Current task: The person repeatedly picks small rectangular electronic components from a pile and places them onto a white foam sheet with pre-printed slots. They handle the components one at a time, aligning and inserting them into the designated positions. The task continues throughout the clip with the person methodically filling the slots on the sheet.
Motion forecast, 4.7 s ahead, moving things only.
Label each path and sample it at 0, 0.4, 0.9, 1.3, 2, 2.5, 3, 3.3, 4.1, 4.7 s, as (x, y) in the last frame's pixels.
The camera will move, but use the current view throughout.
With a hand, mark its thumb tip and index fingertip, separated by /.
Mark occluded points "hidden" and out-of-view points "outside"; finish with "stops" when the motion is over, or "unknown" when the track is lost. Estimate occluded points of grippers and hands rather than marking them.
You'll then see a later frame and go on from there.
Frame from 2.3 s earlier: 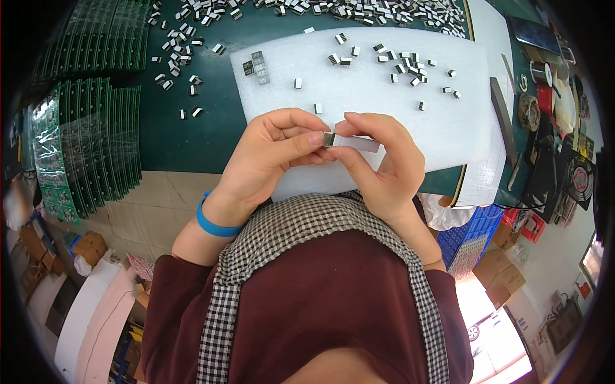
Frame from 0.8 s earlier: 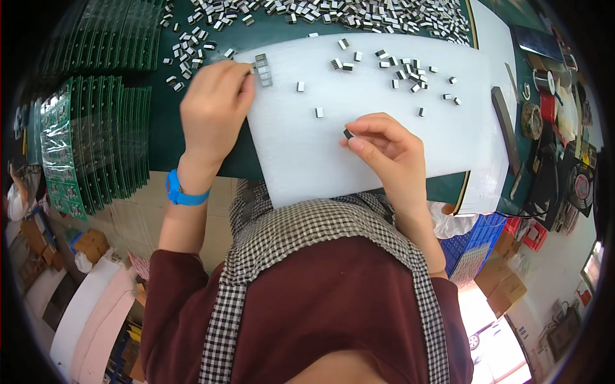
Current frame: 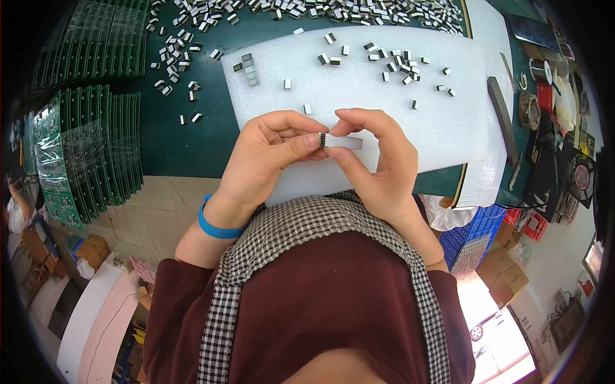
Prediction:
stack of white and black rectangular parts: (344, 142) (343, 140) (343, 135) (347, 140) (348, 141) (343, 152) (350, 124) (353, 134) stops
small pinned electronic component: (321, 140) (295, 127) hidden hidden hidden hidden hidden hidden hidden hidden
small pinned electronic component: (238, 67) (238, 67) (235, 67) (314, 130) (329, 138) (318, 154) hidden hidden hidden hidden
small pinned electronic component: (254, 82) (254, 82) (254, 82) (254, 82) (254, 82) (254, 82) (253, 79) (252, 78) (332, 137) (339, 132)
left hand: (312, 137)/(322, 128) (272, 129)/(285, 112) (232, 73)/(231, 61) (303, 125)/(314, 116) (316, 132)/(327, 126) (305, 147)/(316, 135) (254, 102)/(261, 81) (245, 85)/(248, 72) (323, 134)/(325, 130) (333, 139)/(331, 129)
right hand: (337, 148)/(338, 113) (337, 149)/(336, 122) (345, 137)/(339, 122) (338, 144)/(349, 114) (340, 144)/(350, 111) (337, 151)/(334, 131) (353, 129)/(344, 117) (344, 144)/(342, 119) (342, 146)/(349, 109) (353, 142)/(353, 115)

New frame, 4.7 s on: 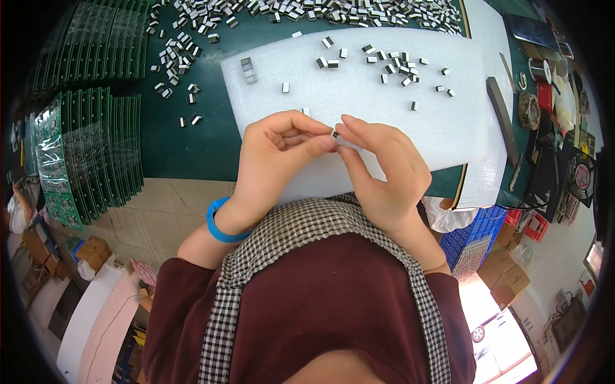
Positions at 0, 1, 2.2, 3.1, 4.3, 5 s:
stack of white and black rectangular parts: (347, 140) (337, 151) (340, 144) (339, 146) (352, 125) (345, 152)
small pinned electronic component: (334, 134) (322, 148) hidden hidden hidden hidden
small pinned electronic component: (251, 80) (251, 80) (325, 135) (257, 101) hidden hidden
small pinned electronic component: (249, 73) (249, 73) (249, 73) (249, 73) (248, 79) (333, 152)
left hand: (329, 141)/(327, 131) (313, 148)/(322, 136) (314, 133)/(321, 123) (244, 110)/(255, 93) (239, 79)/(245, 73) (320, 140)/(334, 137)
right hand: (350, 145)/(349, 118) (333, 157)/(329, 126) (337, 148)/(340, 110) (338, 154)/(340, 139) (350, 135)/(350, 110) (343, 157)/(356, 120)

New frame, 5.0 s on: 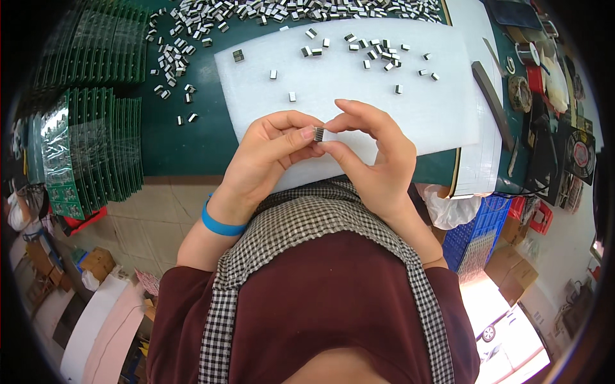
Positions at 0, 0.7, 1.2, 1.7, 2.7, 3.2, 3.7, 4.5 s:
stack of white and black rectangular parts: (331, 135) (322, 146) (343, 114) (339, 116) (325, 138) (340, 116) (342, 114) (335, 129)
small pinned electronic component: (238, 59) (238, 59) (260, 73) (281, 88) (315, 134) hidden hidden hidden
small pinned electronic component: (237, 53) (237, 53) (237, 53) (237, 53) (237, 53) (241, 50) (234, 43) (330, 126)
left hand: (307, 127)/(321, 125) (303, 145)/(315, 131) (235, 73)/(241, 56) (265, 87)/(271, 79) (310, 134)/(322, 122) (237, 58)/(241, 45) (232, 51)/(237, 40) (322, 120)/(334, 104)
right hand: (330, 143)/(338, 103) (323, 150)/(318, 125) (341, 123)/(341, 110) (338, 124)/(346, 93) (326, 142)/(323, 114) (342, 123)/(347, 97) (341, 123)/(353, 89) (336, 132)/(354, 90)

